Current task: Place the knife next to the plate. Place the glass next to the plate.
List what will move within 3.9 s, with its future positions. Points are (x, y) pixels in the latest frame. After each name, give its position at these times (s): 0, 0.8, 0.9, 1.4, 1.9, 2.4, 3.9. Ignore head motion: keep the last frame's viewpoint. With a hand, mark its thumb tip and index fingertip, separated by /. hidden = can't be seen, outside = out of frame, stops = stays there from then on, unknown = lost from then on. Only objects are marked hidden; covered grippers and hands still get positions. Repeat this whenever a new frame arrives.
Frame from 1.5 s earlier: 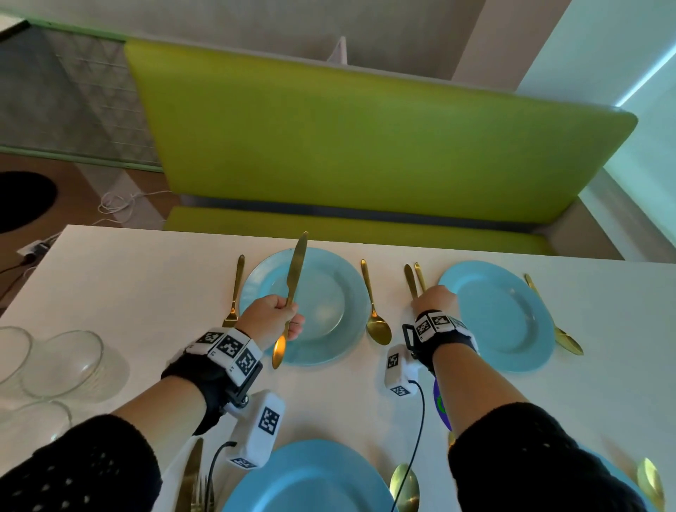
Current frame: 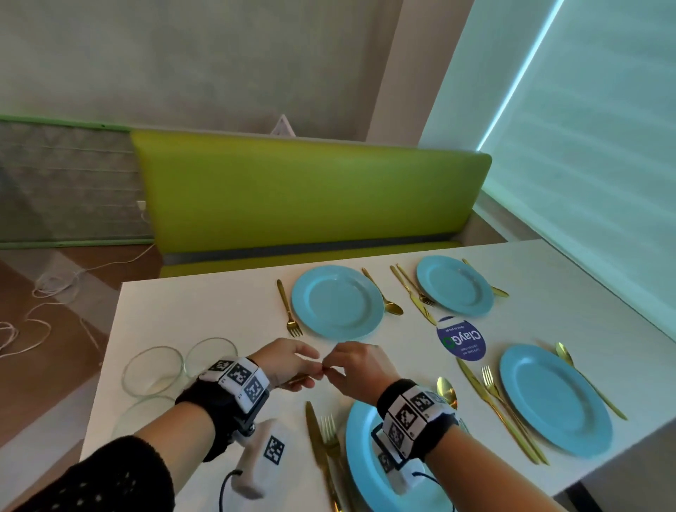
gold knife: (306, 376) (276, 312) (277, 312) (275, 304) (274, 302) (280, 318) (280, 318)
patterned clear glass: (143, 418) (143, 418) (143, 418) (143, 418) (143, 418) (143, 418) (327, 349)
patterned clear glass: (218, 411) (218, 411) (218, 411) (218, 411) (218, 411) (218, 411) (434, 336)
left hand: (320, 365)/(320, 355) (210, 275)/(219, 281) (207, 274)/(216, 280) (203, 274)/(212, 281) (196, 281)/(205, 288) (89, 383)/(91, 357) (346, 377)/(318, 332)
right hand: (326, 382)/(322, 383) (281, 316)/(285, 319) (284, 317)/(287, 320) (282, 306)/(283, 310) (278, 304)/(285, 307) (254, 388)/(253, 361) (412, 353)/(442, 332)

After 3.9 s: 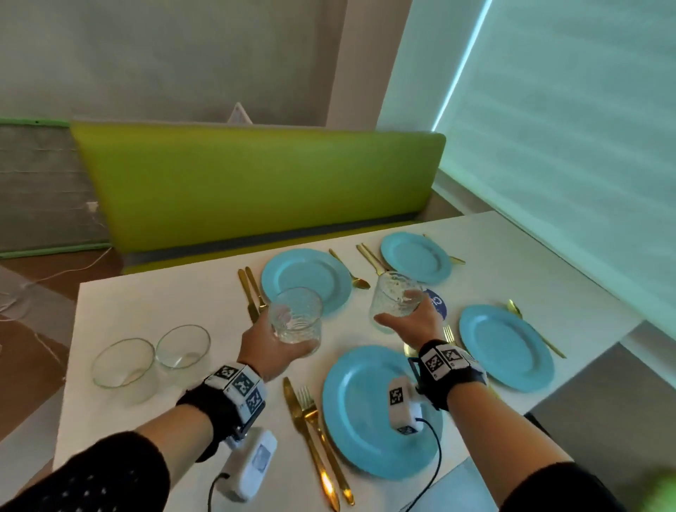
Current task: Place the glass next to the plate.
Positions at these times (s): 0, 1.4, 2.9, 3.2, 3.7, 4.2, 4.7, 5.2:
patterned clear glass: (296, 319) (427, 276) (437, 296) stops
patterned clear glass: (395, 300) (490, 274) (484, 279) stops
plain clear glass: (126, 369) (126, 369) (126, 369) (126, 369) (134, 369) (139, 365) (273, 310) (316, 308)
plain clear glass: (185, 353) (185, 353) (185, 353) (185, 353) (188, 352) (206, 341) (368, 298) (395, 301)
left hand: (317, 344)/(288, 307) (439, 297)/(415, 276) (383, 324)/(367, 308) (278, 394)/(266, 384) (159, 390)/(101, 379) (163, 379)/(120, 352) (294, 328)/(262, 297) (339, 320)/(305, 293)
right hand: (377, 317)/(403, 296) (472, 283)/(494, 282) (448, 313)/(463, 299) (310, 360)/(323, 336) (172, 390)/(213, 336) (188, 368)/(221, 328) (354, 309)/(379, 292) (383, 312)/(406, 298)

